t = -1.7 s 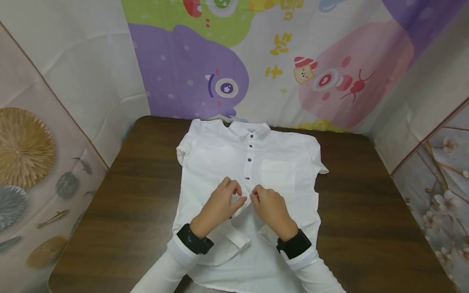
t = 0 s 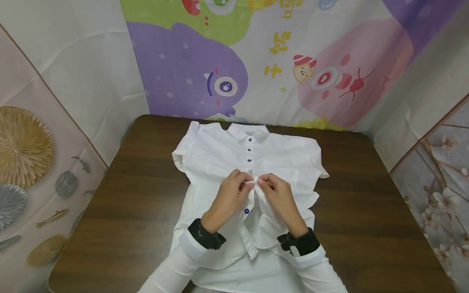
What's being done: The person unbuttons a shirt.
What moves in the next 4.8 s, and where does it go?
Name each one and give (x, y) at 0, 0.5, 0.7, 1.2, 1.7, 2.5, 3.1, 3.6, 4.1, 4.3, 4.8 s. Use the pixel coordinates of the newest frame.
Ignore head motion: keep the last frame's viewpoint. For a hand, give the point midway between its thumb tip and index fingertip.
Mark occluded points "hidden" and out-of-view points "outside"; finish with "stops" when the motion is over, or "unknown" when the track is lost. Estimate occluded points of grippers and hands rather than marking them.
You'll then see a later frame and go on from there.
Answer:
left hand: (250, 181) (250, 181) (250, 180) (250, 181) (250, 183) (248, 184) (244, 187) (240, 198) (238, 205) (237, 209) (235, 215)
right hand: (254, 179) (254, 178) (254, 178) (254, 180) (254, 182) (255, 183) (260, 185) (260, 195) (260, 205) stops

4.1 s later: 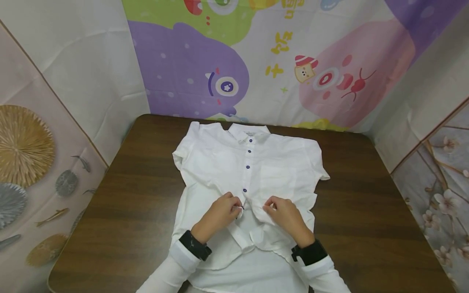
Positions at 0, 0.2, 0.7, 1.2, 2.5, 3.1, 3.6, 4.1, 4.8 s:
left hand: (239, 205) (238, 210) (235, 215) (234, 217) (240, 208) (244, 186) (248, 176) stops
right hand: (261, 205) (261, 208) (259, 207) (244, 199) (247, 186) (250, 180) (253, 174) stops

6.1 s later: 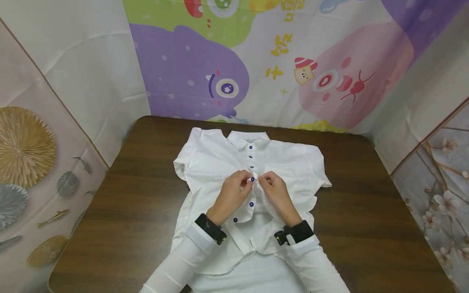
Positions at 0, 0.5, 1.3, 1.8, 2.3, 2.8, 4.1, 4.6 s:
white shirt with blue buttons: (248, 203) (248, 204) (248, 207) (248, 207) (248, 207) (247, 207) (247, 210) (247, 214)
left hand: (249, 180) (244, 185) (238, 200) (238, 204) (238, 205) (238, 205) (240, 202) (239, 201)
right hand: (256, 177) (258, 183) (257, 202) (252, 203) (246, 184) (245, 179) (246, 185) (243, 193)

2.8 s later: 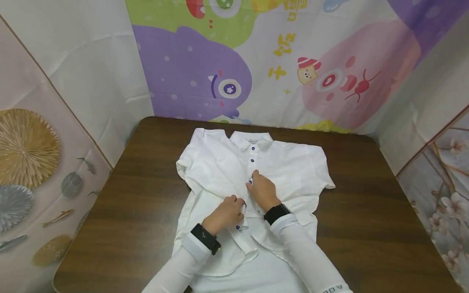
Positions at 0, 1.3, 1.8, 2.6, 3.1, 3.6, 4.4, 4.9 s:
left hand: (241, 206) (243, 203) (241, 202) (249, 183) (249, 186) (250, 186) (248, 187) (246, 189)
right hand: (248, 180) (248, 186) (246, 194) (252, 184) (253, 183) (253, 183) (254, 185) (257, 186)

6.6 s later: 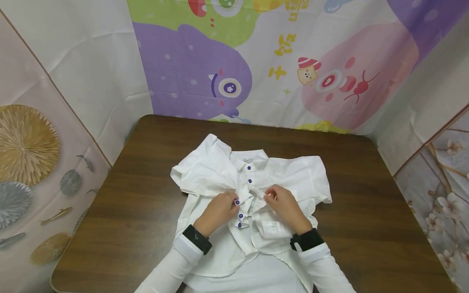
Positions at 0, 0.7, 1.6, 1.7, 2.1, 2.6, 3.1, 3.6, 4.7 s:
left hand: (235, 201) (238, 202) (238, 203) (238, 203) (240, 200) (242, 197) (243, 183) (250, 176) (249, 180)
right hand: (262, 193) (245, 180) (250, 180) (251, 180) (254, 175) (254, 174) (254, 176) stops

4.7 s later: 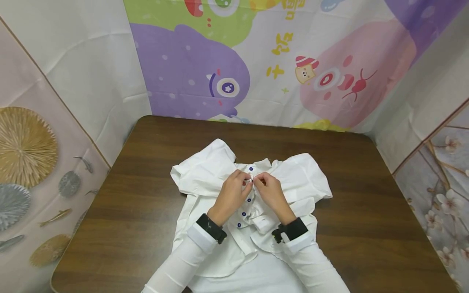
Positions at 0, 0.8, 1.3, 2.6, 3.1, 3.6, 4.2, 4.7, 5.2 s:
left hand: (248, 180) (246, 181) (242, 184) (235, 198) (234, 197) (234, 197) (238, 190) (244, 172) (245, 170)
right hand: (252, 178) (254, 180) (256, 182) (254, 193) (245, 184) (248, 184) (249, 180) (250, 173) (250, 171)

